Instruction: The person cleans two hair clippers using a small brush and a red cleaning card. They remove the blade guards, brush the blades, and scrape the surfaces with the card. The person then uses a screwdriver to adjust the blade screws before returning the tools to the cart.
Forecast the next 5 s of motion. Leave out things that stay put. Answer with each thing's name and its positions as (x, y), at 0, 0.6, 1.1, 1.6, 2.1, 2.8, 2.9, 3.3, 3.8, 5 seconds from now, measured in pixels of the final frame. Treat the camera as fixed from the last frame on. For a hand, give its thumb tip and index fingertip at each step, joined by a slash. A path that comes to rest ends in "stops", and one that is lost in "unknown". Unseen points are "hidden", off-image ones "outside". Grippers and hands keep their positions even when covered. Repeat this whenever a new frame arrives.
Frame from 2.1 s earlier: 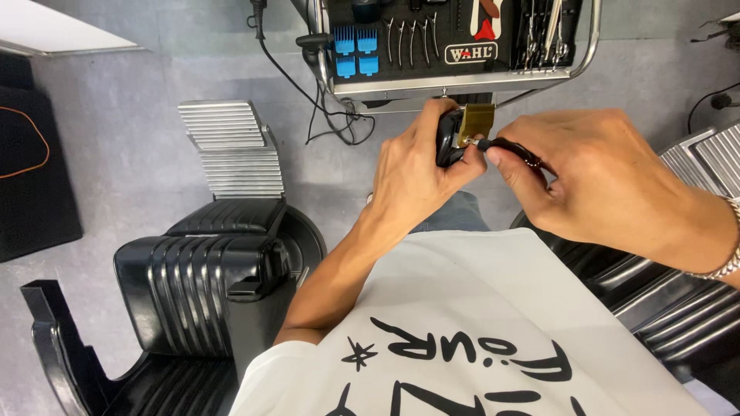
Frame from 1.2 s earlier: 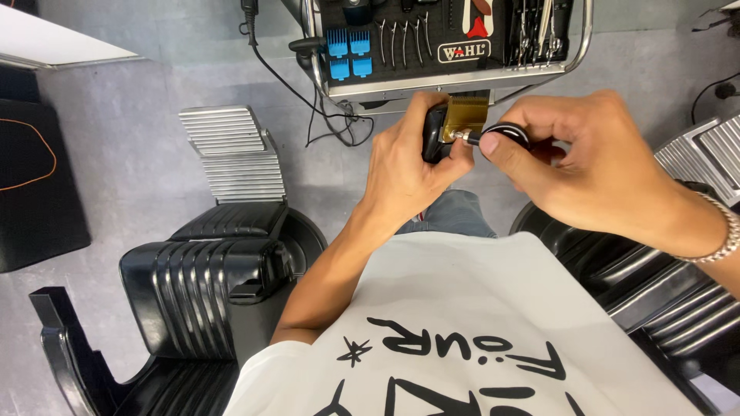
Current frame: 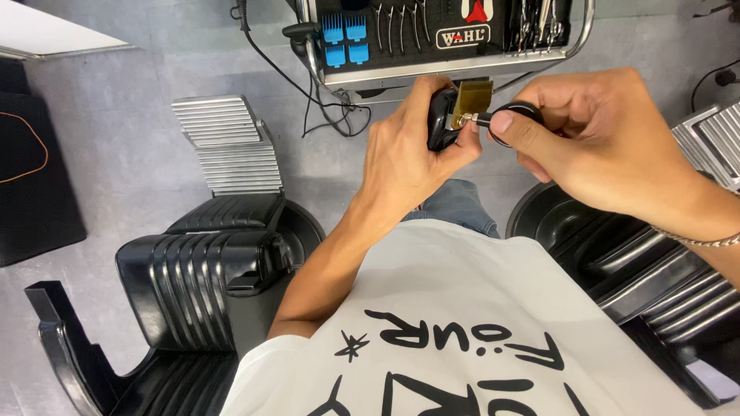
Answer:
black hair clipper: (442, 118) (438, 116) (437, 116) (439, 115) (435, 118) (441, 116) (441, 118) (442, 120) (439, 121) (440, 176)
black-handled screwdriver: (510, 118) (503, 123) (520, 121) (505, 120) (563, 97) (532, 130) (529, 134) (531, 118) (507, 117) (524, 119)
gold clipper blade: (472, 102) (468, 100) (469, 99) (467, 98) (466, 98) (470, 96) (470, 97) (469, 100) (459, 101) (461, 112)
left hand: (475, 125)/(448, 86) (466, 122)/(436, 82) (475, 118)/(446, 83) (470, 120)/(438, 81) (473, 118)/(445, 87) (480, 128)/(443, 85) (479, 127)/(443, 86) (480, 128)/(447, 92) (478, 129)/(442, 88) (442, 128)/(479, 106)
right hand: (502, 124)/(516, 154) (504, 131)/(490, 128) (510, 131)/(518, 121) (493, 126)/(491, 140) (563, 122)/(548, 100) (470, 126)/(483, 109) (465, 127)/(476, 111) (469, 127)/(477, 107) (460, 135)/(470, 110) (469, 149)/(473, 134)

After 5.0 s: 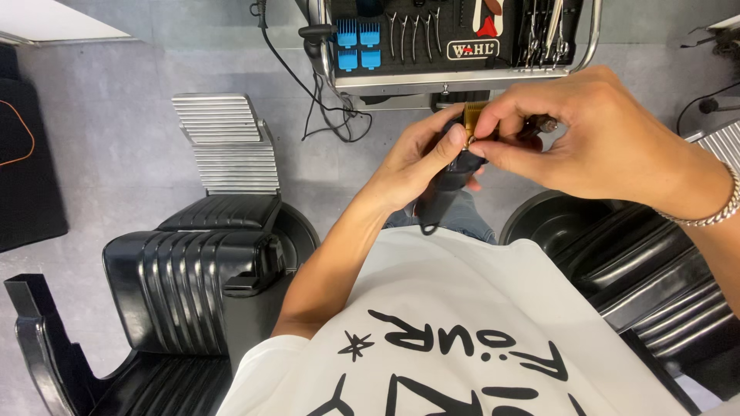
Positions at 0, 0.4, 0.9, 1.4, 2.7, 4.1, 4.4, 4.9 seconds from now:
black hair clipper: (450, 178) (448, 183) (450, 168) (451, 133) (436, 141) (466, 83) (462, 92) (456, 117)
black-handled screwdriver: (540, 125) (541, 138) (547, 136) (549, 130) (541, 45) (561, 69) (549, 78) (568, 48)
gold clipper blade: (474, 117) (476, 121) (484, 115) (486, 113) (447, 89) (497, 57) (494, 69) (536, 39)
left hand: (456, 130)/(490, 112) (460, 136)/(498, 120) (469, 138)/(490, 105) (483, 147)/(482, 101) (430, 99)/(456, 84) (495, 92)/(489, 51) (491, 101)/(485, 59) (430, 85)/(484, 72)
right hand: (484, 152)/(489, 137) (488, 155)/(486, 139) (491, 150)/(497, 137) (495, 152)/(498, 141) (506, 47)/(504, 48) (501, 106)/(501, 57) (492, 111)/(494, 69) (550, 55)/(521, 58)

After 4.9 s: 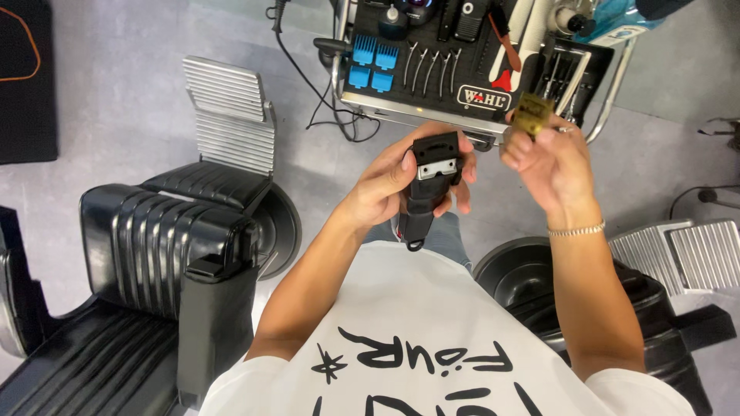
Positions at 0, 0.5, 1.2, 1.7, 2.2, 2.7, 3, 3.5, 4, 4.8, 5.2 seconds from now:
black hair clipper: (427, 188) (430, 162) (425, 155) (417, 152) (425, 157) (420, 171) (405, 188) (411, 171) (398, 160) (409, 148) (410, 158)
black-handled screwdriver: (560, 129) (507, 101) (496, 75) (497, 83) (510, 125) (496, 163) (538, 134) (531, 83) (525, 81) (517, 78) (508, 59)
gold clipper blade: (531, 114) (501, 92) (479, 76) (476, 73) (490, 64) stops
small black cutter blade: (436, 147) (426, 126) (413, 126) (409, 121) (440, 125) (444, 151) (496, 123) (508, 84) (491, 81) hidden hidden
left hand: (406, 158)/(466, 147) (407, 136)/(447, 132) (399, 134)/(430, 132) (393, 127)/(426, 124) (435, 159)/(439, 113) (439, 186)/(437, 131) (412, 187)/(425, 135) (428, 178)/(420, 129) (406, 146)/(400, 122) (399, 127)/(419, 99) (405, 130)/(414, 115)
right hand: (542, 131)/(516, 123) (499, 83)/(498, 89) (486, 61)/(473, 79) (484, 69)/(475, 85) (456, 148)/(464, 116) (438, 172)/(450, 146) (501, 137)/(487, 128) (503, 78)/(514, 85) (488, 85)/(505, 80) (516, 80)/(517, 74) (505, 66)/(505, 54)

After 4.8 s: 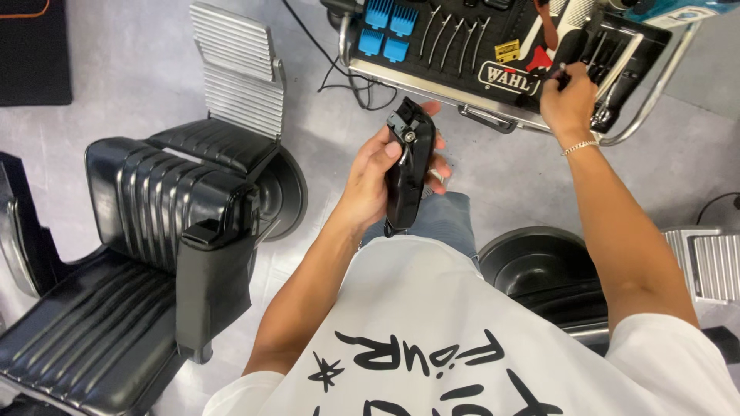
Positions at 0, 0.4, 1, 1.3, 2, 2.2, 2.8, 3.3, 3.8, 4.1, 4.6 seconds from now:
black hair clipper: (408, 165) (411, 170) (419, 146) (434, 161) (481, 259) (482, 283) (490, 291) (492, 299) (482, 296) (472, 294) (469, 287)
black-handled screwdriver: (558, 77) (554, 52) (562, 46) (562, 46) (562, 46) (562, 46) (562, 46) (562, 46) hidden hidden hidden
small black cleaning brush: (527, 103) (527, 103) (535, 99) (547, 102) (577, 410) outside outside outside outside (558, 414) (551, 381)
left hand: (396, 145)/(430, 106) (409, 139)/(424, 120) (432, 149)/(426, 108) (451, 176)/(446, 114) (492, 293)/(509, 223) (497, 311)/(519, 251) (505, 324)/(528, 261) (508, 334)/(529, 269) (492, 330)/(515, 267) (482, 326)/(505, 264) (478, 323)/(501, 258)
right hand: (558, 78)/(560, 72) (549, 59)/(552, 44) (528, 110)/(542, 96) (540, 105)/(550, 102) (569, 342)/(585, 353) (548, 353)/(556, 363) (568, 380)/(582, 403) (568, 369)/(587, 381) (543, 343)/(556, 349) (536, 338)/(549, 340) (530, 328)/(538, 325)

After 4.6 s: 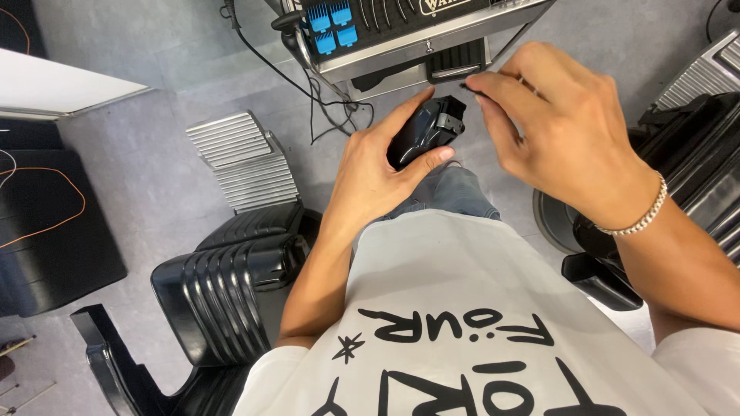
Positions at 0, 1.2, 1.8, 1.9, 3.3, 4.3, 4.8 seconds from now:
small black cleaning brush: (475, 91) (487, 104) (479, 120) (478, 116) (483, 140) (538, 92) (524, 134)
left hand: (455, 156)/(431, 89) (437, 159)/(422, 94) (432, 159)/(418, 99) (433, 158)/(418, 97) (440, 157)/(430, 96) (440, 160)/(432, 95) (446, 170)/(425, 101)
right hand: (478, 109)/(471, 92) (482, 101)/(478, 86) (477, 111)/(477, 92) (476, 116)/(474, 95) (482, 122)/(490, 110) (519, 92)/(536, 76) (512, 135)/(524, 129)

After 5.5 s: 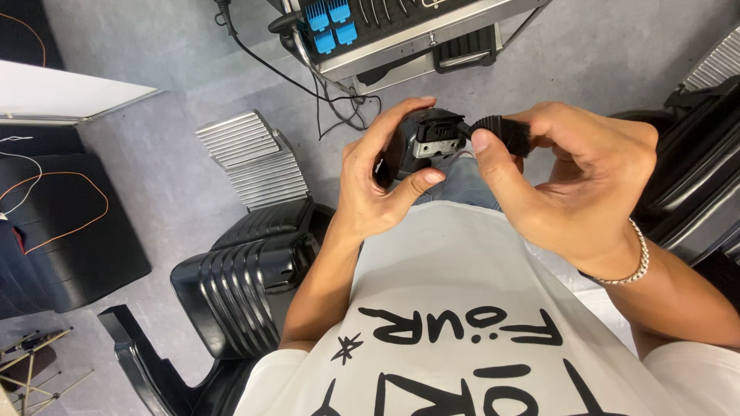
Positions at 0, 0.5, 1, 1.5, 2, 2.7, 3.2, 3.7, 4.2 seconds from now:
black hair clipper: (422, 143) (424, 141) (420, 138) (418, 131) (415, 124) (414, 126) (409, 117) stops
small black cleaning brush: (497, 134) (497, 134) (512, 140) (503, 135) (502, 105) (445, 133) (453, 132) (442, 124) (462, 117)
left hand: (447, 179)/(422, 109) (445, 178)/(419, 107) (441, 174)/(416, 104) (442, 164)/(416, 97) (439, 153)/(410, 91) (446, 154)/(408, 88) (439, 146)/(401, 79) (437, 148)/(401, 78) (444, 143)/(404, 73)
right hand: (488, 134)/(517, 148) (490, 130)/(508, 134) (491, 133)/(507, 139) (480, 132)/(494, 128) (498, 120)/(515, 105) (460, 143)/(458, 125) (455, 146)/(458, 133) (441, 139)/(443, 124) (447, 136)/(452, 123)

